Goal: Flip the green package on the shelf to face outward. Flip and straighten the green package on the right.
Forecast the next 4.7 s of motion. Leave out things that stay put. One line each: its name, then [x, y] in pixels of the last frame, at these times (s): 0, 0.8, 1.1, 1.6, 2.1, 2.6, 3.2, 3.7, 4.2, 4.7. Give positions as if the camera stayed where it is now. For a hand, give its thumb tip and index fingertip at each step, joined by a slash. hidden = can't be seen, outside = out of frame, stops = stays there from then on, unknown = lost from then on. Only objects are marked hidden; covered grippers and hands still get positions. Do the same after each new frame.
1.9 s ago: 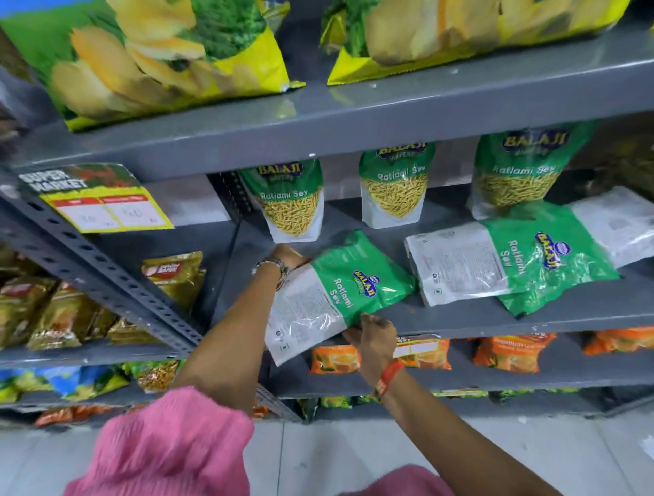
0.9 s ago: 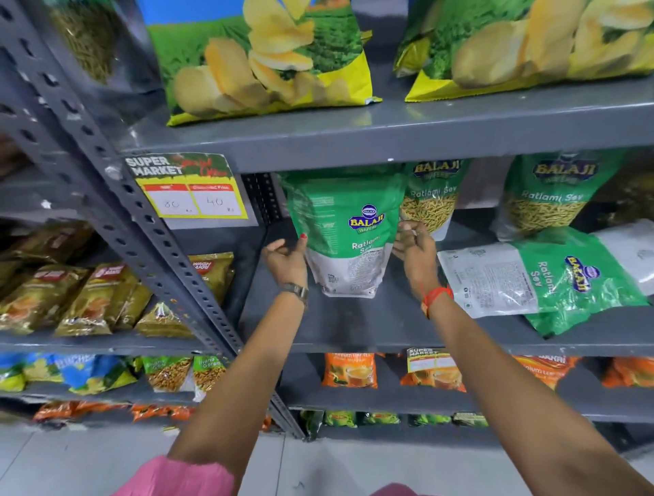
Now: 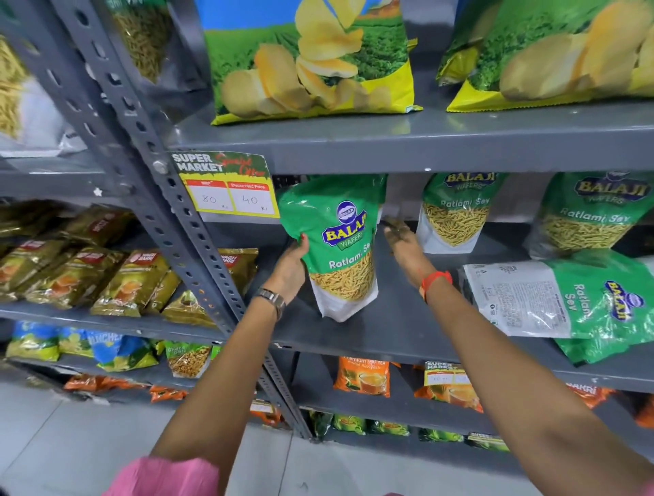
green Balaji Ratlami Sev pouch: [339, 245] [350, 239] [347, 255] [328, 273] stops
green Balaji Ratlami Sev pouch: [562, 299] [562, 299] [562, 299] [562, 299] [555, 298] [550, 304] [502, 243] [509, 246] [494, 248] [480, 240]
left hand: [308, 236]/[318, 230] [302, 226]/[326, 231] [292, 238]/[320, 241] [271, 280]/[284, 273] [498, 294]/[501, 308] [540, 251]/[527, 259] [453, 243]/[458, 235] [488, 246]/[458, 227] [462, 269]/[462, 254] [433, 243]/[431, 240]
right hand: [387, 230]/[384, 221] [392, 239]/[386, 236] [388, 260]/[383, 256] [424, 280]/[427, 269] [564, 323]/[587, 332] [579, 332]/[589, 342] [578, 252]/[587, 255] [567, 266]/[557, 260] [527, 268]/[537, 263] [543, 241]/[532, 245]

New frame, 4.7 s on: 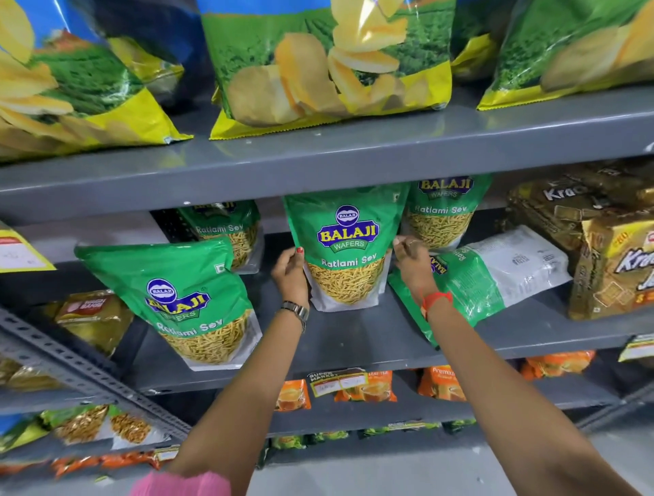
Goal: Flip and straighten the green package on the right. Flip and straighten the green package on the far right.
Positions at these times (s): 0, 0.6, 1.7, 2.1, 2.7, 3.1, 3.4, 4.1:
green Balaji Ratlami Sev pouch: [346, 245] [349, 273] [341, 284] stops
green Balaji Ratlami Sev pouch: [482, 278] [482, 278] [477, 284] [476, 284] [479, 255] [482, 229] [486, 230] [492, 228]
left hand: [301, 255]/[302, 251] [296, 290]/[299, 284] [503, 306]/[504, 316] [484, 314]/[489, 319] [442, 294]/[461, 302] [431, 229]/[435, 237] [422, 229]/[423, 228] [509, 262]/[476, 245]
right hand: [394, 240]/[389, 244] [406, 282]/[399, 284] [491, 233]/[483, 235] unknown

